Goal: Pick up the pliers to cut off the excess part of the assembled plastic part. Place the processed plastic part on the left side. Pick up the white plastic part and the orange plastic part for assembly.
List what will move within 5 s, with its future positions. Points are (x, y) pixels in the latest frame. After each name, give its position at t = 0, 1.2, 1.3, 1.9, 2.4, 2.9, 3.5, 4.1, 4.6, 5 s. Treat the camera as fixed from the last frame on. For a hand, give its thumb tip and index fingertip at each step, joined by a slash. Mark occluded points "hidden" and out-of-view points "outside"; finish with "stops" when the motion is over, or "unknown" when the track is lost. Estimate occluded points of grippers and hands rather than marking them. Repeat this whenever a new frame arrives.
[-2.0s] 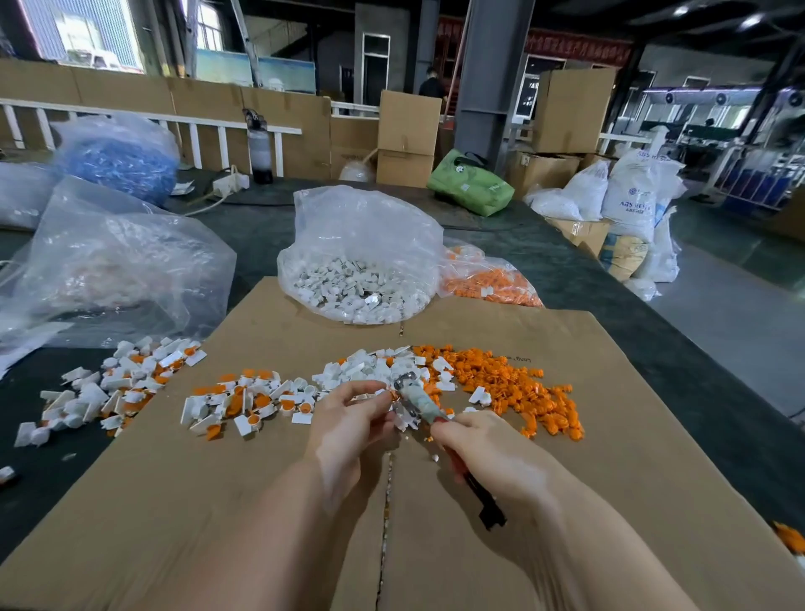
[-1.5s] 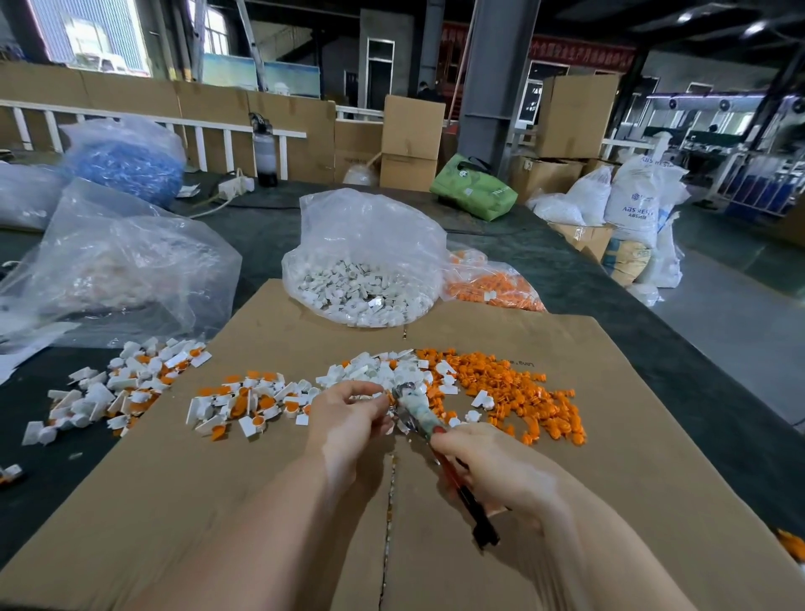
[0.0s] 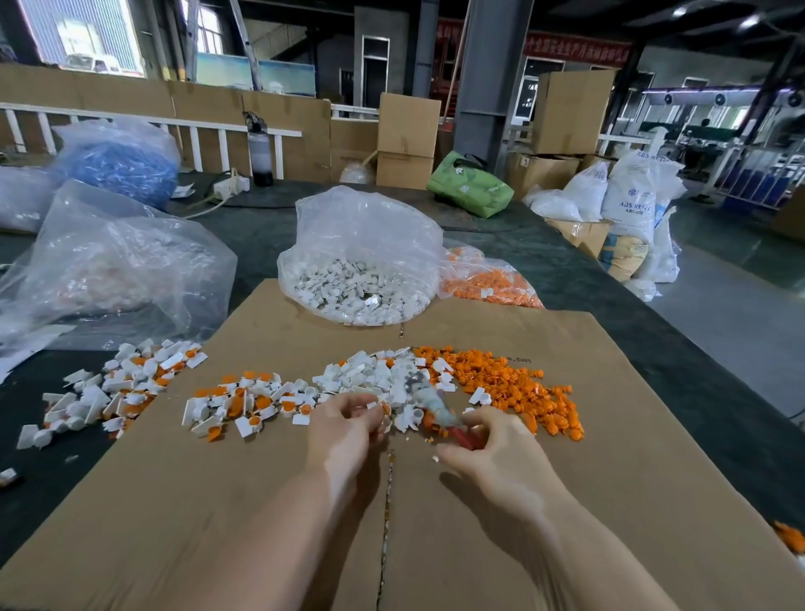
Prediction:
red-and-black-handled pliers: (450, 426) (490, 415) stops
assembled white-and-orange plastic part: (380, 407) (405, 432) (406, 433) (405, 442) (308, 397) hidden hidden hidden hidden hidden
left hand: (379, 410)/(379, 400) (409, 444)/(410, 414) (413, 444)/(412, 416) (414, 448)/(420, 429) (308, 399)/(311, 387) (351, 398)/(351, 390) (408, 417)/(410, 422) (408, 422)/(412, 414) (415, 434)/(418, 436) (404, 426)/(409, 411)
right hand: (435, 441)/(453, 428) (428, 443)/(417, 431) (419, 446)/(413, 435) (415, 446)/(418, 449) (459, 451)/(449, 428) (447, 459)/(444, 445) (438, 459)/(429, 434) (424, 430)/(427, 433) (420, 433)/(427, 443) (415, 439)/(416, 412)

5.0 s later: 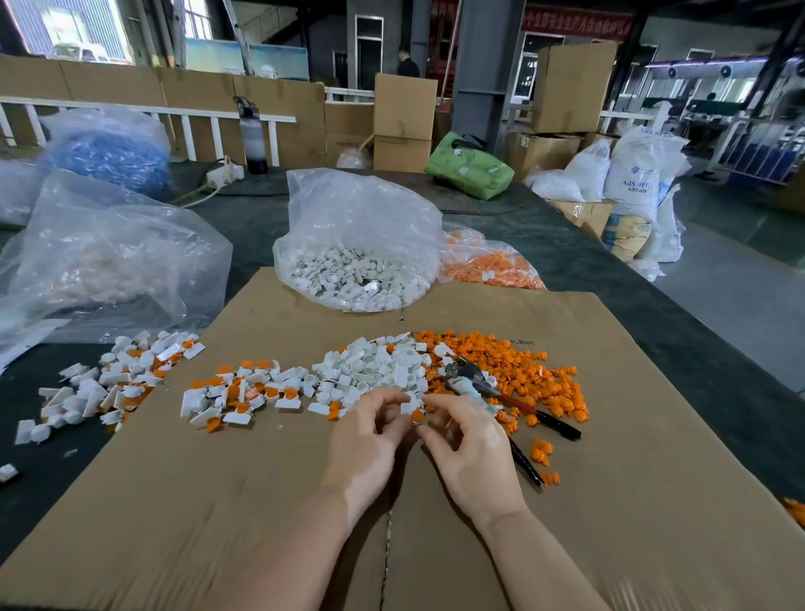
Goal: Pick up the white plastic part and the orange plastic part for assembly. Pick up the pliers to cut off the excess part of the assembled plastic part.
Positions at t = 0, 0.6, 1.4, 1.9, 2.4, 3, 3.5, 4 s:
red-and-black-handled pliers: (493, 399) (493, 399) (490, 400) (451, 406) (449, 419) (448, 422) (446, 424) (480, 403)
small white plastic part: (411, 407) (409, 412) (410, 409) (395, 386) (392, 385) (392, 383) (391, 386) (397, 397)
small orange plastic part: (416, 416) (418, 418) (418, 418) (405, 388) (402, 386) (401, 386) (400, 390) (405, 405)
left hand: (407, 412)/(411, 396) (408, 414)/(414, 401) (412, 410)/(411, 402) (404, 389)/(399, 384) (397, 389)/(396, 385) (397, 386)/(398, 381) (394, 389)/(394, 382) (396, 392)/(402, 381)
right hand: (418, 425)/(418, 397) (422, 419)/(414, 400) (486, 413)/(514, 396) (447, 414)/(461, 438) (442, 432)/(446, 450) (446, 443)/(455, 444) (438, 433)/(455, 441) (455, 406)/(488, 383)

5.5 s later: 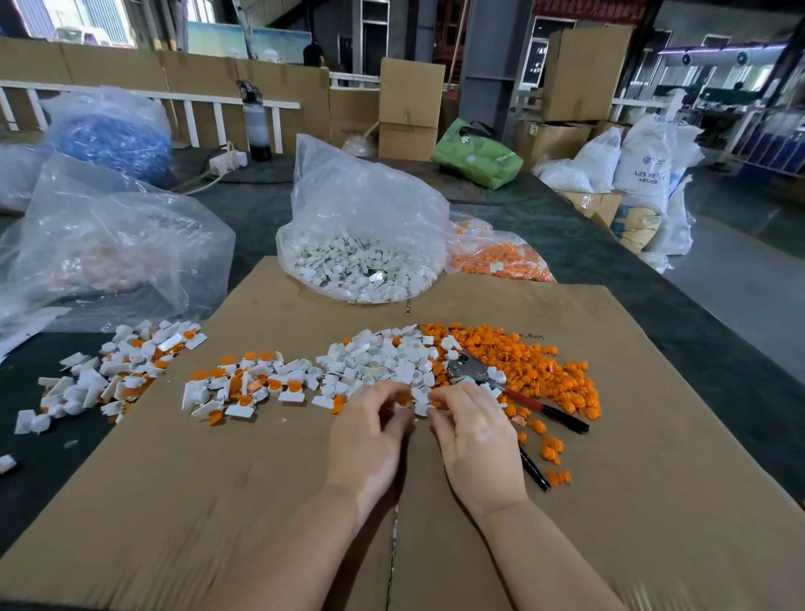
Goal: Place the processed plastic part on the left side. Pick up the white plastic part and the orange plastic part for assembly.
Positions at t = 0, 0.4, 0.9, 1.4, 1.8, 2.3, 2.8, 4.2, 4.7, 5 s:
small white plastic part: (410, 398) (312, 375) hidden hidden hidden hidden hidden hidden hidden hidden
small orange plastic part: (404, 399) (315, 370) hidden hidden hidden hidden hidden hidden hidden hidden
small white plastic part: hidden hidden hidden hidden (396, 391) (408, 400) (415, 402) stops
small orange plastic part: hidden hidden hidden hidden hidden hidden (430, 402) (420, 415) stops
left hand: (409, 401)/(414, 384) (315, 372)/(318, 366) (328, 373)/(327, 349) (417, 395)/(416, 387) (400, 388)/(408, 379) (406, 403)/(414, 397) (414, 401)/(417, 409) (406, 403)/(420, 404) (406, 407)/(418, 409) (417, 407)/(414, 404)
right hand: (435, 410)/(433, 403) (460, 424)/(450, 403) (447, 434)/(437, 404) (451, 430)/(444, 415) (455, 429)/(443, 420) (454, 424)/(439, 413) (438, 405)/(439, 408) (420, 423)/(416, 401) stops

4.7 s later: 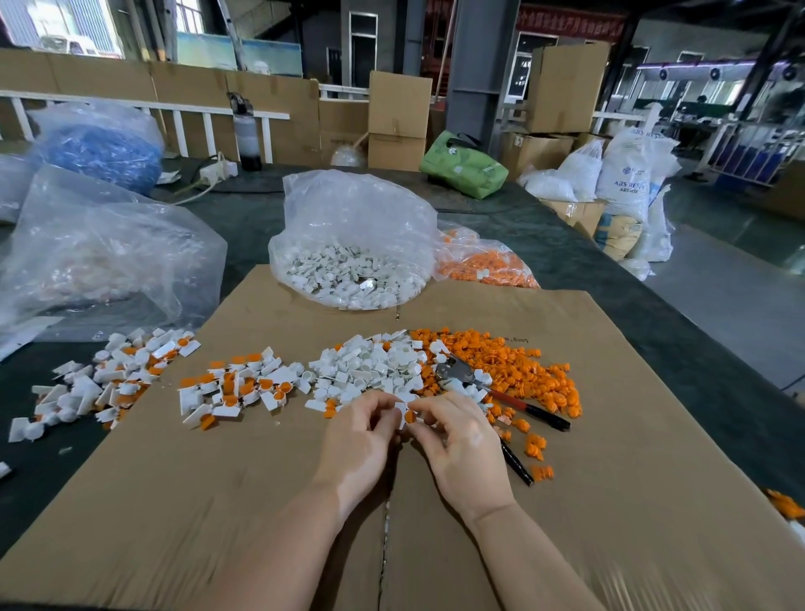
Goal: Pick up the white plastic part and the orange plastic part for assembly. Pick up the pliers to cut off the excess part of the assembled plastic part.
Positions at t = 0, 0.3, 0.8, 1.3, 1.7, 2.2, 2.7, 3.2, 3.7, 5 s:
red-and-black-handled pliers: (485, 394) (485, 394) (485, 394) (485, 394) (483, 400) (485, 395) (438, 400) (448, 390) (444, 402) (449, 397)
small white plastic part: (402, 408) (402, 406) (403, 404) (402, 405) (401, 406) (395, 397) (385, 374) (406, 361) (389, 368) (388, 366)
small orange plastic part: (410, 416) (411, 415) (411, 411) (411, 413) (410, 414) (404, 403) (396, 375) (418, 361) (399, 367) (398, 366)
left hand: (396, 408)/(407, 410) (407, 408)/(404, 406) (407, 406)/(400, 402) (406, 407)/(401, 407) (404, 408)/(399, 406) (400, 401)/(395, 400) (392, 378)/(390, 382) (413, 361)/(413, 364) (394, 369)/(393, 373) (393, 364)/(388, 374)
right hand: (412, 422)/(408, 406) (415, 422)/(410, 405) (433, 428)/(423, 401) (433, 426)/(425, 410) (477, 408)/(502, 386) (479, 394)/(503, 396) (431, 409)/(442, 431) (454, 411)/(451, 412) (446, 437)/(440, 428) (450, 436)/(440, 426)

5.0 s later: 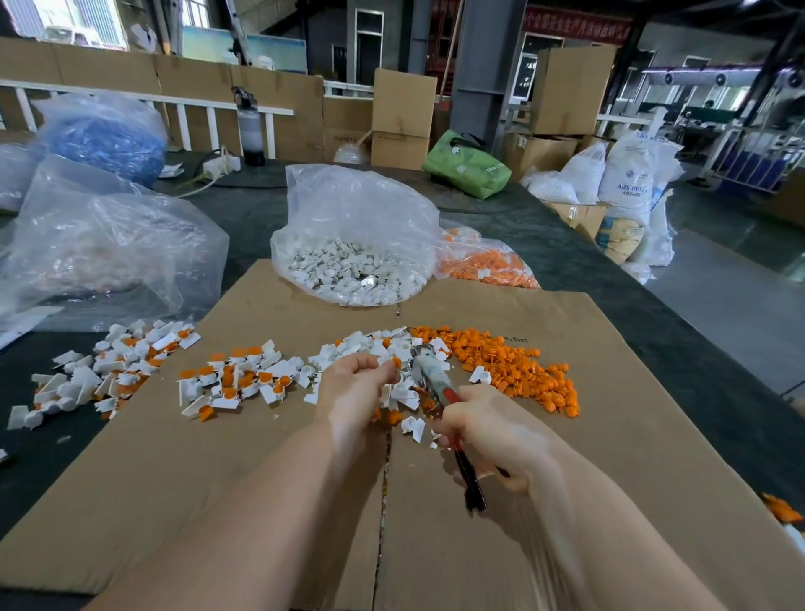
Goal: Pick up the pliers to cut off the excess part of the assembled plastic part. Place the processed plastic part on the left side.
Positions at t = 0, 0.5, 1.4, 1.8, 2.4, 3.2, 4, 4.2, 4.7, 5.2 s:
red-and-black-handled pliers: (448, 394) (439, 399) (439, 398) (433, 402) (435, 410) (475, 401) (484, 395) stops
small white plastic part: (387, 363) (386, 363) (383, 364) (379, 364) (381, 366) (392, 402) (397, 403) (396, 406) (321, 381) hidden
small orange plastic part: (398, 363) (395, 362) (391, 364) (387, 364) (388, 368) (398, 410) (399, 412) (398, 414) (325, 373) hidden
left hand: (393, 360)/(387, 370) (391, 367)/(390, 370) (387, 367)/(383, 371) (384, 368)/(380, 374) (388, 368)/(381, 374) (393, 391)/(396, 395) (408, 414)/(405, 386) (406, 414)/(409, 387) (325, 378)/(329, 365) (318, 390)/(324, 366)
right hand: (449, 433)/(438, 422) (436, 435)/(429, 424) (441, 440)/(432, 420) (434, 440)/(424, 425) (419, 412)/(426, 417) (452, 399)/(486, 370) (420, 411)/(413, 402) (409, 415)/(404, 412) (420, 412)/(418, 411) (413, 433)/(412, 421)

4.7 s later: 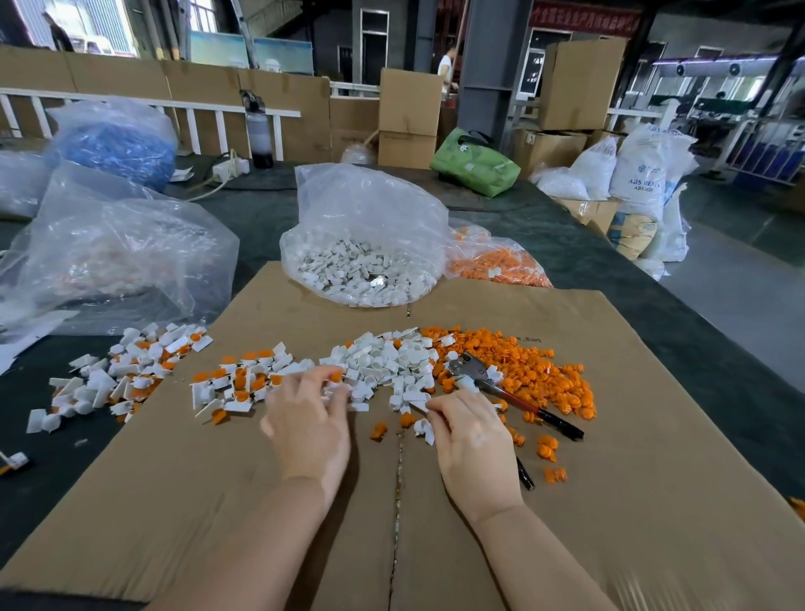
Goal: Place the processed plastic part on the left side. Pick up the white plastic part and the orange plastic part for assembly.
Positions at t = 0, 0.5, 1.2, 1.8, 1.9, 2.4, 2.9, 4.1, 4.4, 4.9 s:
small orange plastic part: hidden hidden hidden hidden hidden (434, 406) (430, 413) (421, 413) (422, 410) (419, 400)
left hand: (336, 380)/(340, 367) (330, 392)/(335, 368) (397, 390)/(390, 386) (410, 399)/(409, 387) (414, 396)/(417, 386) (416, 403)/(417, 405) (429, 417)/(426, 423) (414, 408)/(421, 397) (420, 403)/(421, 396) (415, 392)/(413, 385)
right hand: (433, 414)/(431, 414) (426, 435)/(424, 424) (425, 417)/(417, 402) (429, 410)/(438, 412) (426, 411)/(439, 412) (439, 408)/(437, 401) (439, 419)/(438, 423) (425, 412)/(417, 391) (427, 413)/(417, 394) (484, 411)/(509, 396)

